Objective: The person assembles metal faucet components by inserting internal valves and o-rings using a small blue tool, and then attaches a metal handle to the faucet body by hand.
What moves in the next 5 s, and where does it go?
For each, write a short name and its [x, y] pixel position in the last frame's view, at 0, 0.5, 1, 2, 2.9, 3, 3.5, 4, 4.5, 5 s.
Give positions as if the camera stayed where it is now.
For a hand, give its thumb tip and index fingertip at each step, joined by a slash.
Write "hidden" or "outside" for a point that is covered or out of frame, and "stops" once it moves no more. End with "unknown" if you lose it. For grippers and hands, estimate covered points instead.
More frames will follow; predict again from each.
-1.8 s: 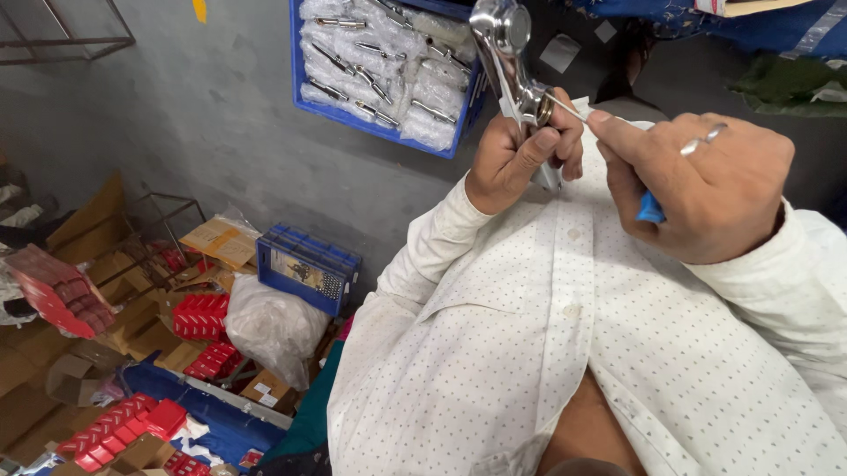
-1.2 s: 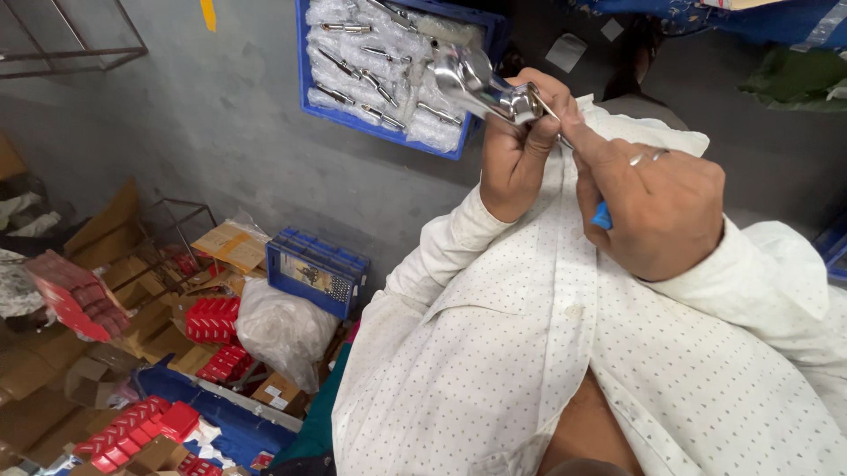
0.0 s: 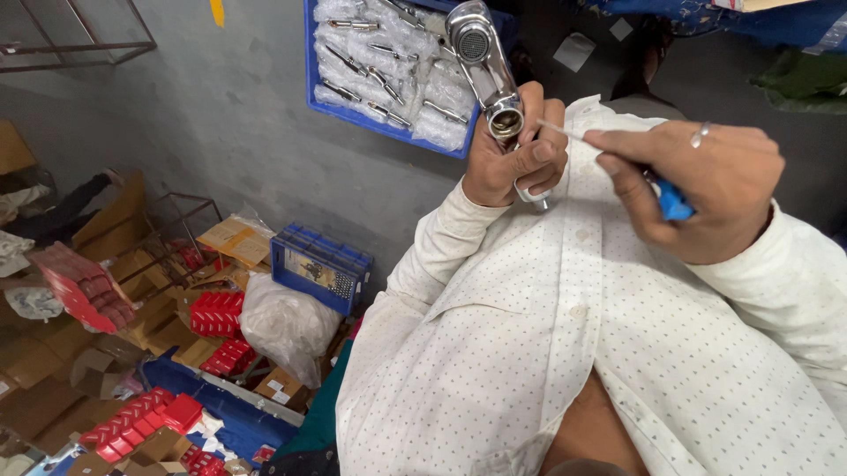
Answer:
chrome faucet spout body: [498, 100] [492, 113] [515, 105] [494, 35] [497, 16] [508, 13] [552, 13] [549, 44] [540, 53] [495, 52]
small blue-handled pick tool: [659, 189] [589, 205] [604, 204] hidden outside outside outside hidden hidden hidden
left hand: [547, 148]/[522, 140] [534, 164]/[521, 146] [559, 161]/[545, 142] [502, 63]/[492, 49] [510, 45]/[497, 30] [516, 43]/[502, 26] [552, 47]/[541, 27] [545, 74]/[532, 58] [545, 84]/[533, 66] [521, 62]/[518, 56]
right hand: [602, 150]/[597, 135] [583, 193]/[538, 144] [594, 176]/[568, 133] outside outside outside [603, 404]/[519, 310] [720, 389]/[637, 312] outside outside

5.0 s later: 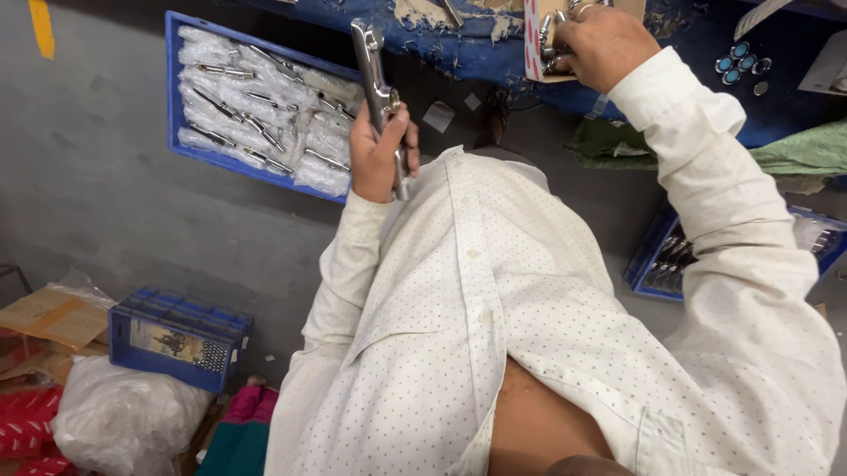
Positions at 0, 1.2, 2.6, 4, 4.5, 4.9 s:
chrome faucet spout body: [380, 103] [433, 108] [452, 104] [413, 95] [453, 90] [499, 77]
metal valve cartridge: [553, 48] [461, 109] [467, 118] [430, 95] [465, 98] [482, 106]
large metal hex key: [450, 12] hidden hidden outside [557, 54] [561, 66]
left hand: [405, 114]/[400, 109] [431, 126]/[455, 113] [453, 133]/[466, 122] [423, 101]/[439, 132] [470, 100]/[473, 137] [528, 113]/[484, 97]
right hand: [561, 64]/[566, 42] [478, 113]/[478, 109] [487, 103]/[483, 100] outside [510, 110]/[521, 91] [547, 91]/[527, 92]

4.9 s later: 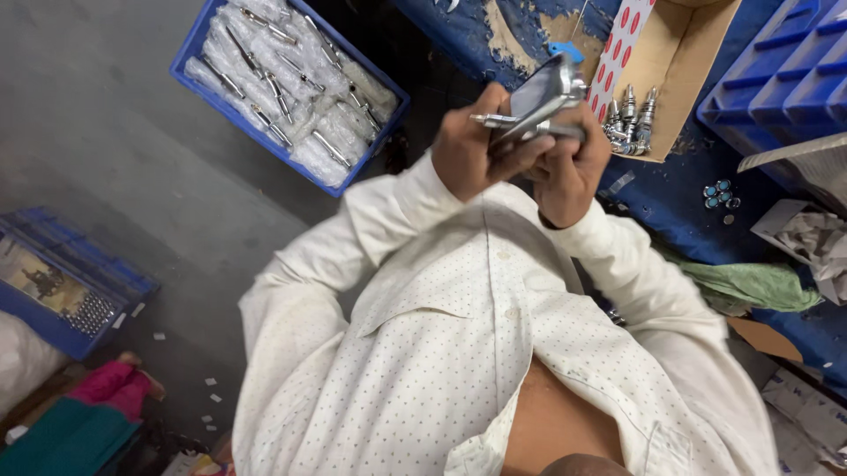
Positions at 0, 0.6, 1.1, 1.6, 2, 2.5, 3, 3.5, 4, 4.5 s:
chrome faucet spout body: [536, 103] [574, 63] [599, 28] [563, 151] [571, 123] [531, 62] [469, 96] [501, 93] [490, 101] [395, 91]
metal valve cartridge: [510, 123] [552, 70] [580, 53] [570, 106] [563, 146] [546, 57] [475, 91] [505, 97] [494, 100] [402, 97]
large metal hex key: [572, 132] [577, 112] [630, 67] [564, 113] [600, 201] [584, 86] [502, 110] [518, 125] [509, 134] [551, 66]
left hand: [550, 144]/[512, 117] [565, 108]/[533, 68] [616, 89]/[586, 54] [526, 114]/[515, 106] [548, 178]/[550, 174] [550, 83]/[528, 108] [488, 111]/[481, 115] [524, 112]/[502, 103] [500, 113]/[498, 96] [404, 127]/[404, 110]
right hand: [570, 135]/[547, 132] [578, 148]/[589, 120] [663, 89]/[627, 105] [554, 161]/[561, 129] [647, 173]/[707, 167] [599, 96]/[601, 104] [518, 105]/[502, 124] [530, 104]/[509, 123] [520, 119]/[500, 137] [561, 71]/[559, 87]

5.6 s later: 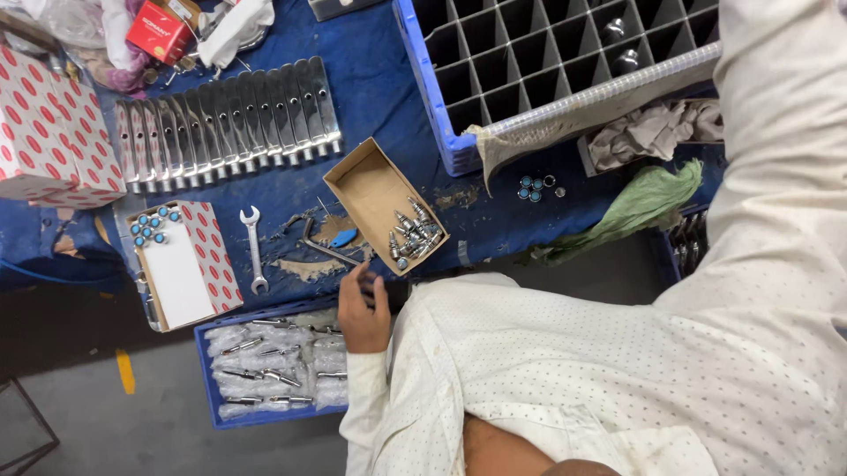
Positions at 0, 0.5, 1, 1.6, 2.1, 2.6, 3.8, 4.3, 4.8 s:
chrome faucet spout body: [323, 106] [323, 106] [323, 106] [328, 145] [309, 242] [282, 384] outside outside [256, 471]
left hand: [380, 279]/[365, 262] [395, 269]/[382, 255] [386, 276]/[373, 263] [328, 356]/[313, 345] [292, 382]/[279, 369] [265, 455]/[219, 415] outside/[230, 475] outside/[253, 460] outside/[276, 457]

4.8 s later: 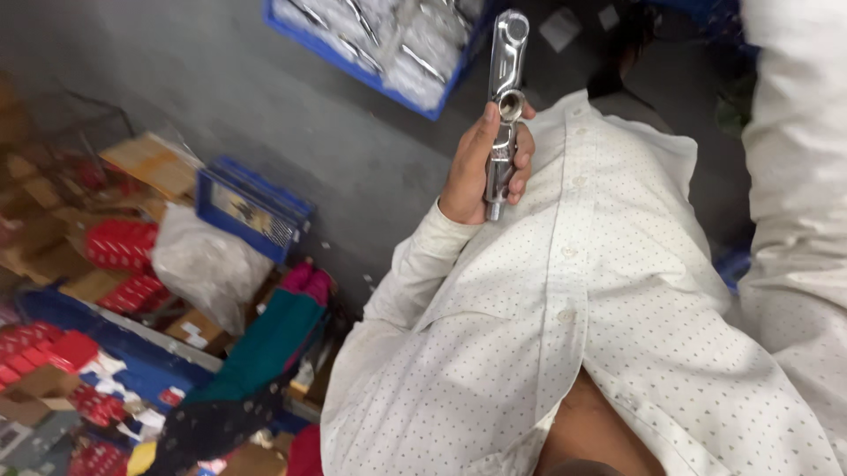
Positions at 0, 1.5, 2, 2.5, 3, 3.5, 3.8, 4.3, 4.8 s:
small blue-handled pick tool: hidden [587, 177] [583, 187] [579, 176] [586, 165] [619, 172] [622, 177] [653, 179] [594, 199]
chrome faucet spout body: [504, 114] [546, 131] [546, 132] [545, 129] [542, 127] [549, 124] [552, 119] [548, 111] [514, 93]
left hand: [486, 105]/[533, 116] [531, 128]/[563, 156] [531, 129]/[563, 158] [528, 125]/[561, 153] [524, 123]/[558, 151] [539, 128]/[563, 148] [546, 134]/[565, 138] [545, 128]/[557, 127] [556, 115]/[568, 116]
right hand: [752, 9]/[752, 12] [581, 164]/[569, 138] [582, 169]/[570, 144] [577, 157]/[569, 132] [580, 152]/[571, 128] [601, 153]/[593, 135] [604, 151]/[597, 135] [621, 158]/[612, 139] [591, 170]/[583, 121]

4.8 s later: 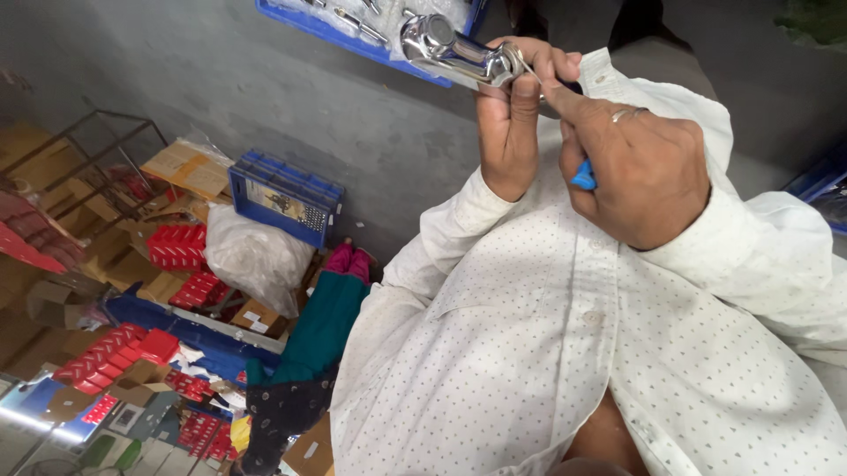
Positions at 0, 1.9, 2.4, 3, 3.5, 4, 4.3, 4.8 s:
small blue-handled pick tool: [581, 169] hidden hidden outside stops
chrome faucet spout body: [476, 59] [554, 27] [517, 11] [552, 20] [584, 4] outside outside outside
metal valve cartridge: hidden hidden hidden outside [614, 17] [638, 11] [636, 14] [643, 13]
left hand: [531, 77]/[549, 74] [551, 66]/[536, 36] [534, 45]/[533, 17] [542, 35]/[587, 20] [559, 34]/[606, 2] [590, 55]/outside [603, 61]/[611, 17] [613, 68]/[612, 10]

